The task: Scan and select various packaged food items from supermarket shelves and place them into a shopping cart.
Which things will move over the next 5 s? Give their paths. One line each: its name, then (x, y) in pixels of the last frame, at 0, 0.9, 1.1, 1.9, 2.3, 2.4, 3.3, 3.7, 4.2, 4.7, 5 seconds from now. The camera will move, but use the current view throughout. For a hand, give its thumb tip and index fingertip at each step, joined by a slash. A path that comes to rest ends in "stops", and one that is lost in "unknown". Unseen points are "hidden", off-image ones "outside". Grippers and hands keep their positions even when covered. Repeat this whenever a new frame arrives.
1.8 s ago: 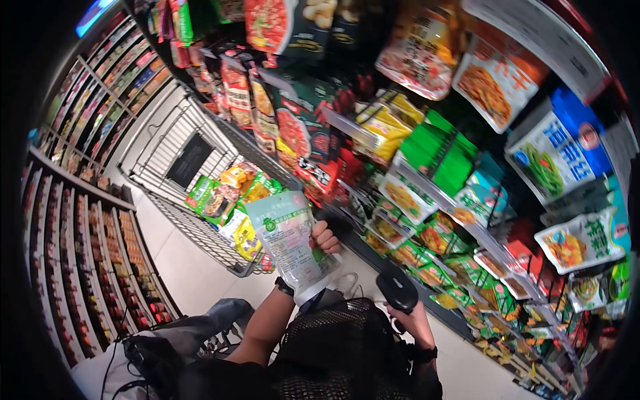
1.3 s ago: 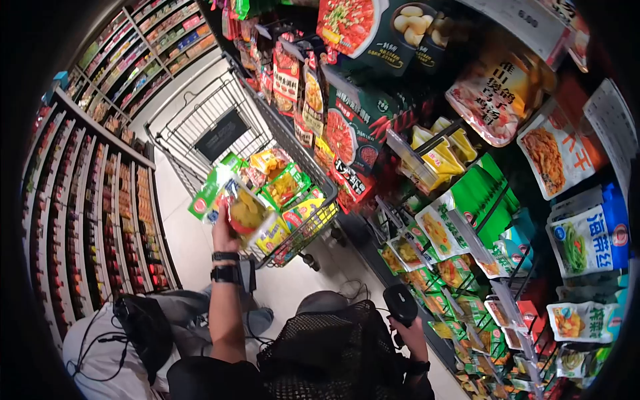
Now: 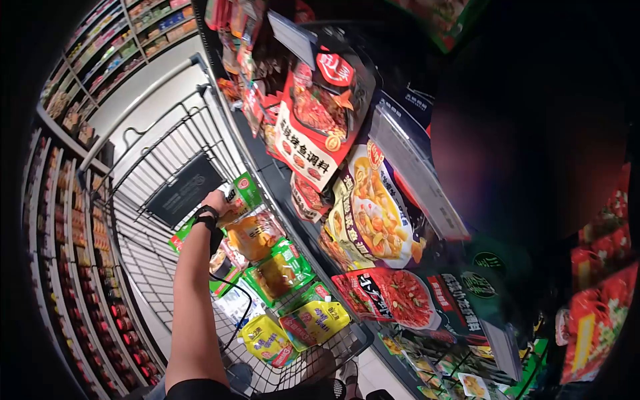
black handheld barcode scanner: hidden (391, 390) outside outside outside outside outside outside outside outside outside
green-topped pickled mustard greens pouch (鱼酸菜): hidden hidden hidden (416, 337) (418, 365) (414, 381) (419, 398) (424, 386) (431, 385) (416, 379) (412, 380)

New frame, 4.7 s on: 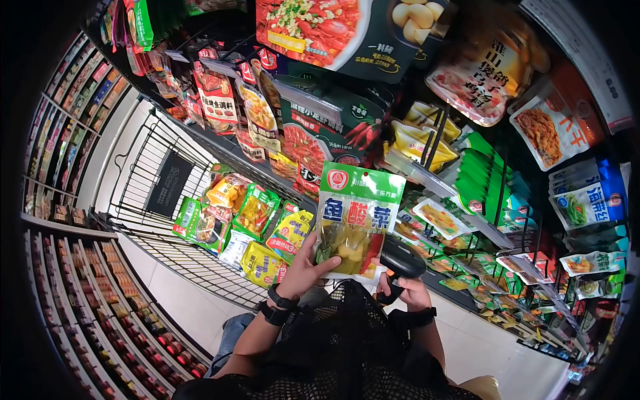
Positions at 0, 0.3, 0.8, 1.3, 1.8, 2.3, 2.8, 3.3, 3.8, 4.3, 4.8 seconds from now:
black handheld barcode scanner: (401, 260) (396, 261) (403, 269) (394, 256) (374, 254) (333, 259) (320, 258) (314, 261) (324, 258) (308, 262) (270, 256)
green-topped pickled mustard greens pouch (鱼酸菜): (356, 223) (354, 225) (354, 246) (343, 235) (325, 231) (289, 230) (269, 225) (273, 228) (280, 226) (266, 222) (243, 216)
left hand: (340, 258)/(331, 227) (338, 259)/(328, 230) (347, 282)/(335, 255) (338, 274)/(318, 243) (314, 269)/(301, 240) (278, 266)/(270, 238) (256, 257)/(254, 232) (261, 261)/(257, 234) (266, 262)/(261, 234) (254, 257)/(251, 230) (223, 241)/(229, 214)
right hand: (398, 279)/(386, 268) (394, 279)/(382, 268) (404, 285)/(391, 276) (399, 276)/(378, 259) (374, 271)/(361, 262) (334, 279)/(325, 272) (313, 276)/(304, 258) (312, 279)/(306, 270) (321, 276)/(314, 266) (305, 281)/(298, 266) (261, 274)/(261, 263)

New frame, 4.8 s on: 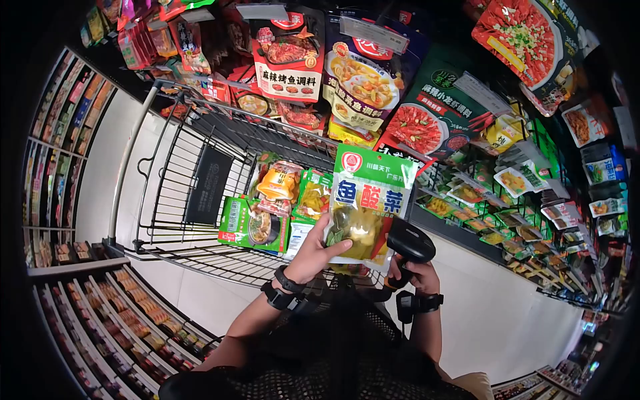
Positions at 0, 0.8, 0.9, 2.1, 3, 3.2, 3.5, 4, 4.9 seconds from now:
black handheld barcode scanner: (410, 242) (392, 233) (391, 233) (312, 219) (405, 311) (391, 318) (416, 268) (434, 291) (426, 297)
green-topped pickled mustard greens pouch (鱼酸菜): (368, 207) (347, 200) (346, 200) (266, 182) (247, 173) (259, 185) (253, 179) (243, 169) (242, 185)
left hand: (350, 241)/(341, 208) (333, 237)/(325, 203) (331, 234)/(324, 203) (252, 217)/(250, 185) (235, 210)/(247, 189) (244, 218)/(250, 193) (239, 213)/(242, 190) (228, 198)/(233, 181) (231, 219)/(231, 198)
right hand: (408, 263)/(396, 252) (394, 255)/(380, 240) (393, 254)/(378, 236) (317, 243)/(306, 216) (397, 330)/(388, 297) (384, 346)/(353, 307) (396, 289)/(399, 254) (422, 303)/(425, 305) (418, 297)/(413, 294)

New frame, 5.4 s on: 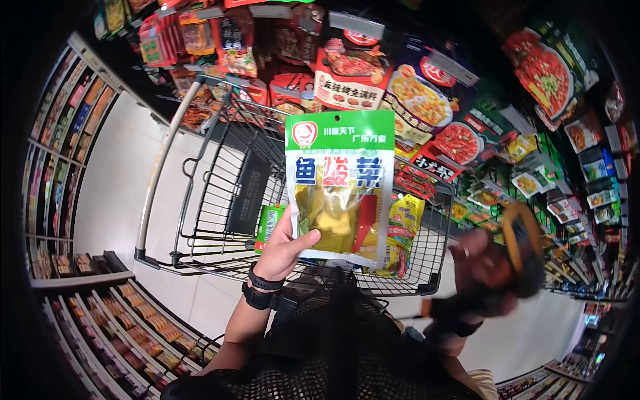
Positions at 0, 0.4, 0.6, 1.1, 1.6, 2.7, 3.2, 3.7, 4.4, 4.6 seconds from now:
black handheld barcode scanner: (518, 252) (372, 194) (349, 190) (336, 193) (337, 202) (364, 196) (391, 203) (404, 213) (405, 229) (409, 231)
green-topped pickled mustard greens pouch (鱼酸菜): (339, 187) (323, 181) (319, 186) (319, 200) (319, 217) (298, 209) (296, 195) (276, 209) (292, 195) (292, 195)
left hand: (319, 231)/(311, 193) (290, 227)/(280, 190) (283, 222)/(274, 190) (281, 220)/(275, 196) (291, 227)/(286, 209) (289, 217)/(283, 201) (289, 200)/(284, 184) (278, 206)/(272, 195) (283, 197)/(285, 187) (292, 198)/(295, 194)
right hand: (512, 289)/(489, 250) (368, 223)/(361, 214) (343, 215)/(339, 207) (328, 210)/(322, 194) (332, 215)/(327, 211) (353, 210)/(354, 198) (379, 212)/(382, 199) (393, 220)/(395, 209) (397, 233)/(391, 227) (401, 234)/(395, 228)

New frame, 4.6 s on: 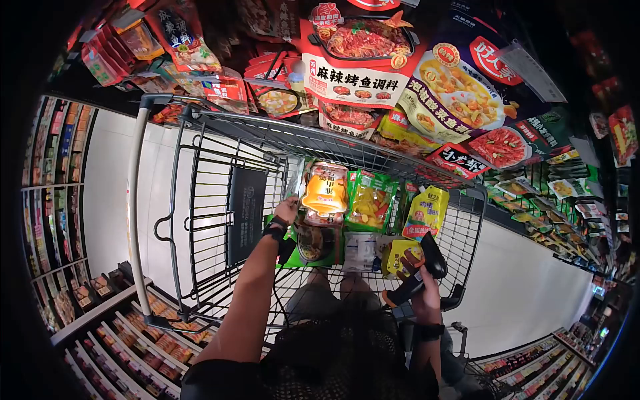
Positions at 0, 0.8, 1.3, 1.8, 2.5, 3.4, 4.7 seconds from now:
black handheld barcode scanner: (432, 256) (481, 259) (444, 265) (401, 262) (348, 254) (301, 242) (304, 234)
green-topped pickled mustard greens pouch (鱼酸菜): (296, 181) (284, 172) stops
bright green peppercorn fish seasoning pouch: (308, 245) (308, 245) (308, 245) (308, 245) (308, 245) (217, 218) (202, 215)
wire shopping cart: (312, 217) (307, 224) (268, 226) (219, 230) (184, 230) (136, 189) (136, 189)
left hand: (295, 201)/(297, 195) (254, 294)/(245, 298) (231, 288)/(223, 287) (196, 276)/(193, 277) (156, 264)/(155, 266) (186, 207)/(184, 199) (158, 231)/(159, 230)
right hand: (424, 263)/(417, 249) (474, 263)/(470, 257) (437, 272)/(436, 268) (394, 271)/(394, 266) (340, 265)/(339, 259) (294, 253)/(299, 246) (300, 247)/(302, 241)

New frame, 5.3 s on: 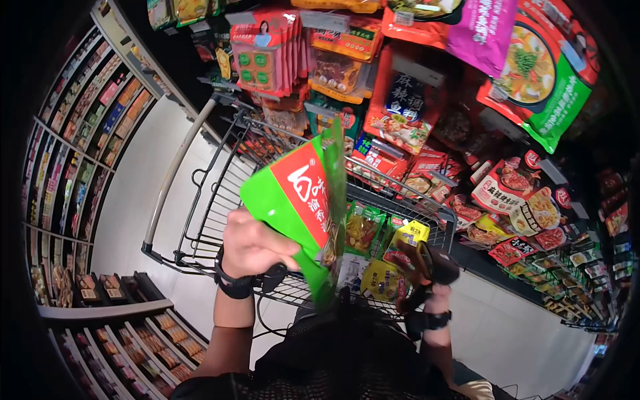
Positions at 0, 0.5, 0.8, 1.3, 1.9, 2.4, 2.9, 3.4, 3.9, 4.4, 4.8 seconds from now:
black handheld barcode scanner: (437, 264) (408, 220) (451, 219) (472, 223) (461, 251) (481, 253) (477, 247) (534, 260) (599, 234) (611, 184) (610, 177)
bright green peppercorn fish seasoning pouch: (305, 212) (357, 209) (406, 192) (410, 197) (360, 164) (366, 152) (484, 175) (489, 202) (536, 183) (545, 112) (541, 112)
left hand: (301, 268)/(291, 249) (332, 160)/(334, 156) (368, 200)/(383, 174) (400, 240)/(402, 223) (363, 226)/(359, 204) (370, 217)/(368, 200) (454, 251)/(460, 233) (465, 282)/(487, 255) (544, 219)/(545, 192) (588, 155)/(582, 133) (587, 153)/(581, 133)
right hand: (433, 287)/(418, 241) (410, 243)/(390, 222) (448, 239)/(433, 220) (469, 239)/(456, 232) (457, 277)/(445, 261) (455, 277)/(456, 248) (441, 251)/(480, 223) (505, 248)/(527, 244) (585, 231)/(582, 210) (597, 191)/(598, 178) (598, 183)/(599, 172)

